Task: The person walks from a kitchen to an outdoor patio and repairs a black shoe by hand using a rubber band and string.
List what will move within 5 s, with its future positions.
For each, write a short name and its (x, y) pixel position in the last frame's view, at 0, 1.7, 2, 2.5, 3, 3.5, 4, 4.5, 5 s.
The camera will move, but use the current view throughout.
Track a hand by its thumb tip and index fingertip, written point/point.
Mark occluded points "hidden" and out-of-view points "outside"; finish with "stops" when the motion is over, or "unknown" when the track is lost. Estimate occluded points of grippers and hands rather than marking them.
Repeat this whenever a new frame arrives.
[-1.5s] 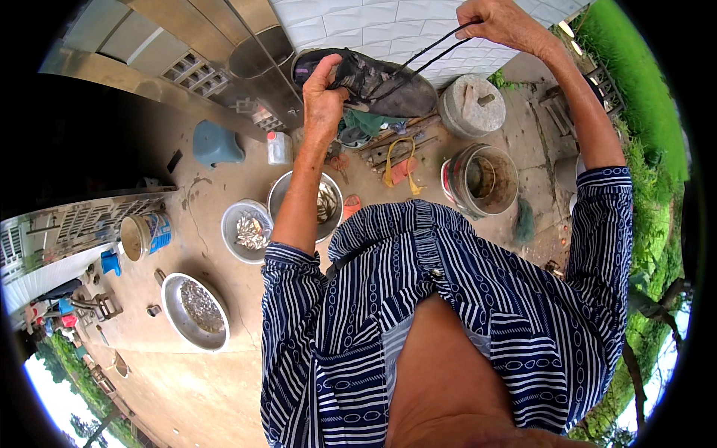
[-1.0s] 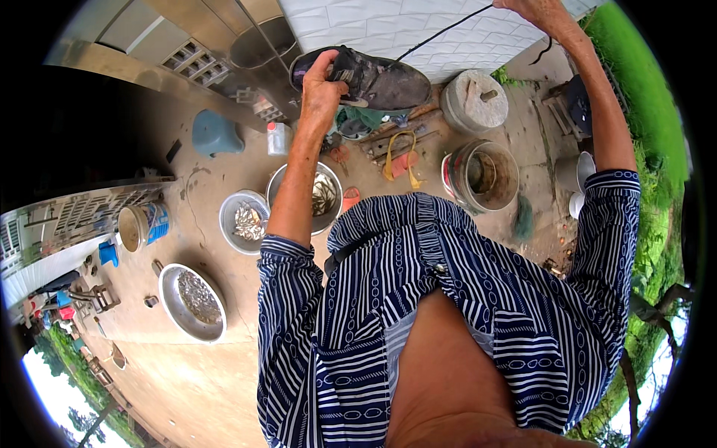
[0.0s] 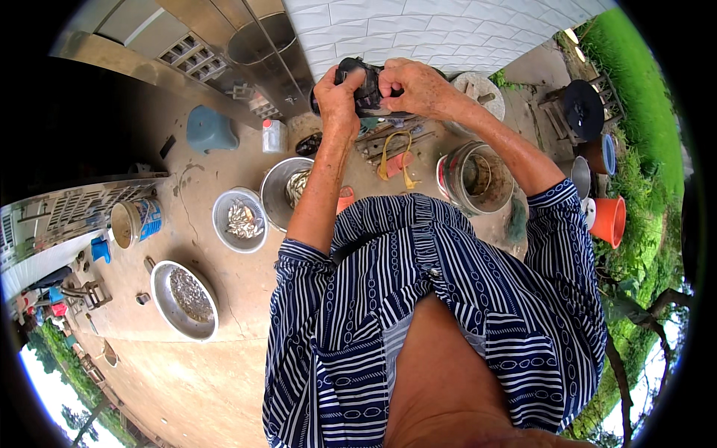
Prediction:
black sneaker: (367, 87) (351, 122) (356, 153) (345, 163) (358, 143) stops
black shoelace: hidden (509, 154) (466, 190) (433, 202) (441, 195) (492, 181) (490, 157) (486, 153) (456, 167)
left hand: (364, 75)/(358, 65) (341, 109)/(337, 108) (349, 140)/(344, 137) (349, 155)/(345, 155) (438, 196)/(436, 199) (466, 155)/(464, 156) (469, 140)/(466, 139) (467, 139)/(465, 140) (457, 141)/(457, 141)
right hand: (388, 104)/(398, 94) (537, 172)/(529, 155) (488, 190)/(479, 181) (440, 219)/(435, 220) (452, 200)/(448, 201) (518, 210)/(514, 214) (505, 183)/(503, 185) (494, 191)/(491, 192) (492, 209)/(488, 207)

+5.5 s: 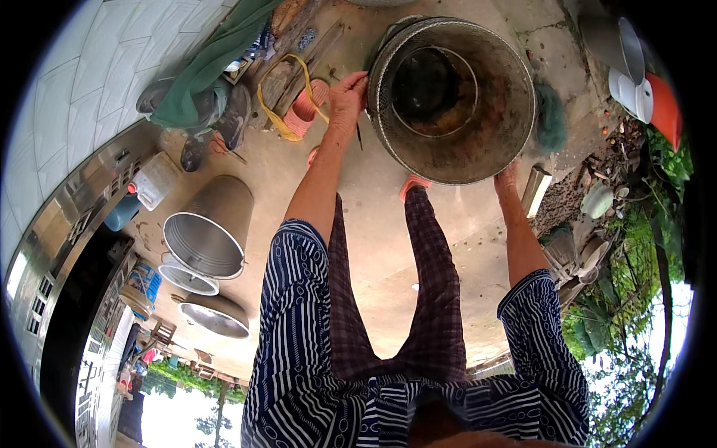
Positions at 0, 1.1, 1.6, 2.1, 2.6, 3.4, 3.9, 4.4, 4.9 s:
black sneaker with knotted lace: (195, 150) (195, 150) (195, 150) (195, 150) (195, 150) (202, 146) (191, 156) (136, 214) (168, 387)
black shoelace: (360, 129) (454, 186) (375, 90) (369, 168) (343, 157) (296, 166) (273, 159) hidden hidden
left hand: (366, 79)/(370, 75) (384, 123)/(390, 121) (375, 121)/(378, 123) (413, 223)/(409, 219) (242, 160)/(245, 160) (201, 153)/(198, 153) (187, 163)/(187, 164) (163, 224)/(156, 225) (221, 381)/(199, 395)
right hand: (506, 149)/(500, 141) (456, 173)/(453, 176) (484, 184)/(482, 184) (416, 195)/(391, 178) (320, 218)/(325, 221) (300, 237)/(304, 242) (284, 225)/(284, 227) (164, 221)/(176, 220) (201, 428)/(155, 396)

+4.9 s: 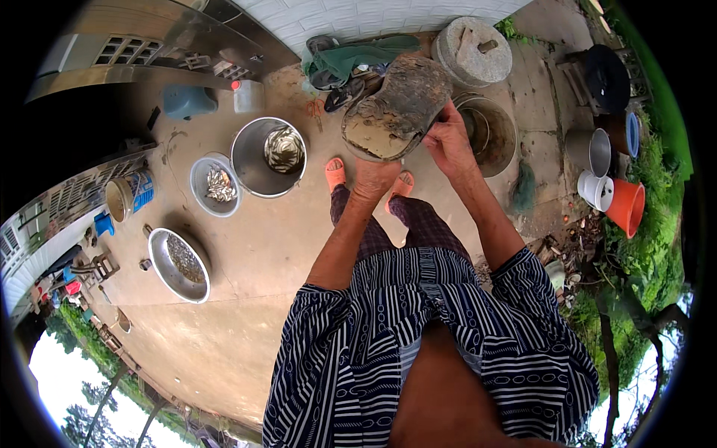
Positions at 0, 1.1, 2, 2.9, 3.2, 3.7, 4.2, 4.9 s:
black sneaker with knotted lace: (395, 106) (347, 96) (337, 105) (349, 133) (350, 137) (349, 122) (358, 133) (350, 130)
black shoelace: hidden (375, 9) (408, 156) (411, 173) (421, 159) (407, 180) (406, 190) (400, 202)
left hand: (394, 140)/(398, 125) (320, 94)/(327, 68) (332, 93)/(323, 81) (339, 111)/(336, 96) (343, 114)/(343, 102) (356, 110)/(342, 95) (350, 106)/(350, 91) (352, 116)/(345, 96)
right hand: (420, 119)/(426, 91) (369, 41)/(382, 54) (350, 65)/(364, 45) (368, 89)/(378, 76) (389, 64)/(396, 71) (383, 90)/(413, 114) (383, 75)/(381, 95) (379, 112)/(387, 92)

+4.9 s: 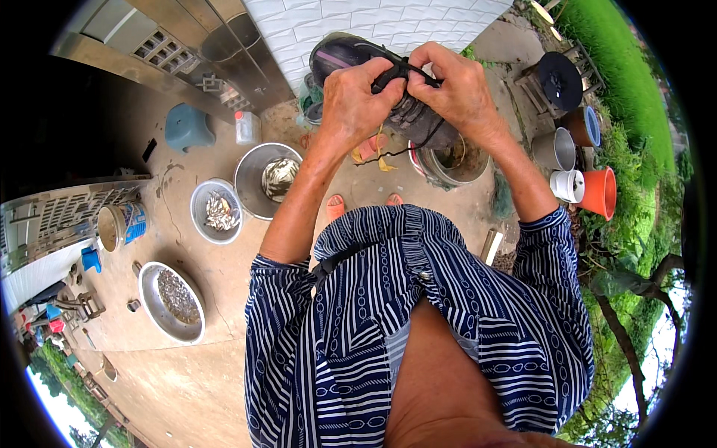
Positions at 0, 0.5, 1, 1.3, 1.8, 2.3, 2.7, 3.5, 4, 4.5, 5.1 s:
black sneaker with knotted lace: (392, 95) (396, 94) (399, 100) (394, 90) (416, 110) (425, 124) (411, 111) (413, 123) (405, 131) (405, 130) (417, 120)
black shoelace: (432, 132) (438, 128) (438, 121) (438, 119) (450, 131) (452, 120) (443, 116) (438, 109) (428, 123) (431, 119) (439, 114)
left hand: (397, 82)/(390, 73) (398, 73)/(390, 61) (388, 75)/(384, 66) (387, 77)/(384, 67) (396, 76)/(393, 66) (402, 72)/(402, 68) (396, 66)/(392, 65) (388, 66)/(389, 61) (389, 76)/(391, 70) (392, 73)/(393, 67) (380, 59)/(385, 53)
right hand: (417, 76)/(423, 63) (416, 57)/(417, 51) (436, 40)/(425, 50) (417, 73)/(411, 62) (435, 67)/(435, 52) (429, 69)/(423, 62) (415, 62)/(415, 57) (410, 58)/(405, 54) (413, 76)/(416, 68) (415, 79)/(414, 68) (413, 69)/(412, 65)

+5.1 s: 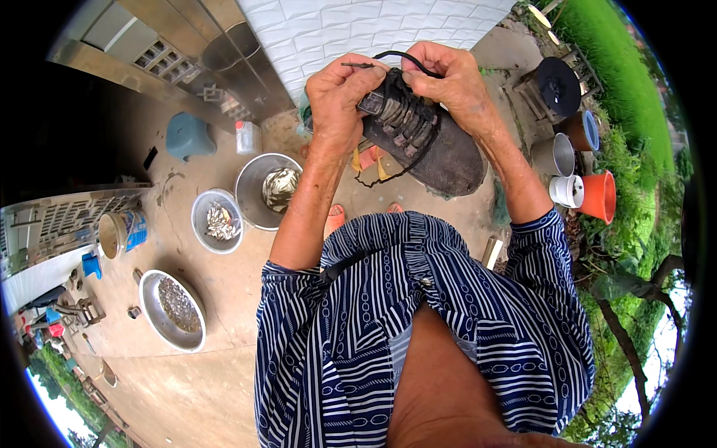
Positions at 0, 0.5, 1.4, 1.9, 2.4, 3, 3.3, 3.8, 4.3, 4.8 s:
black sneaker with knotted lace: (414, 132) (415, 126) (399, 98) (396, 106) (400, 98) (390, 106) (396, 113) (396, 109) (400, 114) (399, 127)
black shoelace: (436, 125) (436, 130) (443, 62) (436, 108) (438, 118) (409, 57) (441, 129) (439, 120) (446, 121) (443, 131)
left hand: (377, 71)/(382, 65) (369, 61)/(390, 73) (405, 76)/(403, 63) (401, 76)/(393, 65) (405, 74)/(400, 62) (389, 72)/(381, 65) (395, 78)/(394, 61) (390, 72)/(392, 61) (394, 73)/(396, 68) (399, 80)/(402, 73)
right hand: (409, 81)/(409, 77) (417, 79)/(415, 72) (426, 69)/(426, 57) (420, 63)/(416, 52) (425, 66)/(419, 68) (418, 63)/(415, 78) (422, 53)/(412, 58) (424, 54)/(415, 56) (422, 74)/(417, 60) (423, 84)/(420, 72)

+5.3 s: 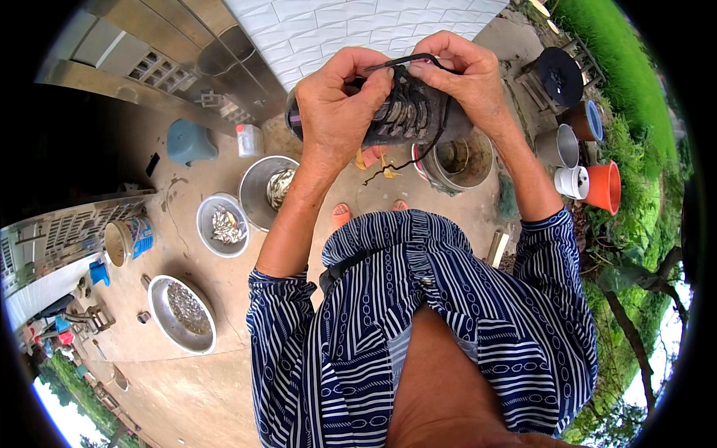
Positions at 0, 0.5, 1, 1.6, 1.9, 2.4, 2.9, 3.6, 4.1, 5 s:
black sneaker with knotted lace: (387, 112) (396, 106) (375, 132) (374, 130) (378, 130) (380, 139) (362, 125) (360, 134) (364, 115) (362, 126)
black shoelace: (444, 121) (406, 59) (383, 70) (387, 67) (405, 63) (389, 73) (386, 85) (405, 51) (391, 85) (397, 78)
left hand: (384, 73)/(384, 64) (386, 74)/(385, 63) (351, 76)/(349, 67) (361, 75)/(361, 67) (368, 79)/(366, 70) (357, 82)/(362, 79) (360, 76)/(361, 85) (352, 75)/(354, 76) (365, 73)/(366, 80) (368, 81)/(367, 77)
right hand: (420, 68)/(416, 57) (406, 75)/(401, 73) (394, 84)/(391, 85) (397, 77)/(397, 87) (392, 82)/(403, 87) (393, 84)/(392, 81) (380, 88)/(384, 73) (395, 75)/(395, 71) (380, 88)/(392, 78) (383, 81)/(382, 70)

